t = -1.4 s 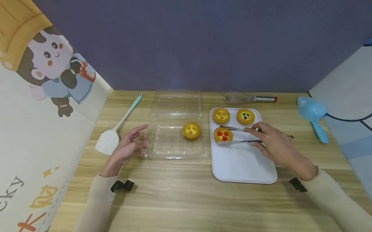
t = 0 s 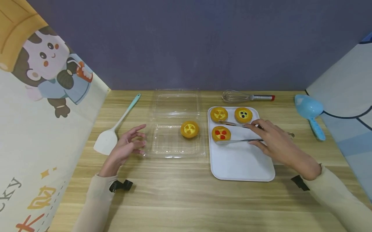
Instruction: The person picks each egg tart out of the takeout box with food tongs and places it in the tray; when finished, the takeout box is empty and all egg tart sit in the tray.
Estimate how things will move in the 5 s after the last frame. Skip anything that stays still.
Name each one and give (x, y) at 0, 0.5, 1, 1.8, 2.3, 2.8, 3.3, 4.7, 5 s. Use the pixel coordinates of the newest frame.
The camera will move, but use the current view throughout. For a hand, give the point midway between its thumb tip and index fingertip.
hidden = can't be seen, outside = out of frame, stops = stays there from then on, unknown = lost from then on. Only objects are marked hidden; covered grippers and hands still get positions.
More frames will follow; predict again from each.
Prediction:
metal food tongs: (251, 133) (236, 126) (212, 126) (205, 129) (202, 132) (201, 134) (202, 134) (245, 125) (268, 130)
egg tart with yellow fruit: (189, 130) (189, 130) (189, 130) (184, 131) (180, 135) (179, 137) (179, 137) (217, 119) (238, 121)
right hand: (250, 136) (234, 129) (210, 127) (204, 129) (201, 133) (199, 135) (200, 136) (243, 126) (266, 131)

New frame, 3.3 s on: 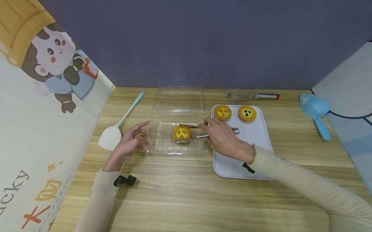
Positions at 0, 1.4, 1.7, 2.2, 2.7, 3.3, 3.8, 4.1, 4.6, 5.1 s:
metal food tongs: (205, 131) (248, 123) (272, 129) (278, 141) (278, 142) (280, 143) (281, 139) (288, 133) (299, 130) (294, 131)
egg tart with yellow fruit: (182, 134) (220, 117) (242, 120) (248, 132) stops
right hand: (203, 133) (246, 125) (270, 130) (277, 142) (277, 142) (278, 144) (281, 140) (290, 134) (305, 133) (299, 134)

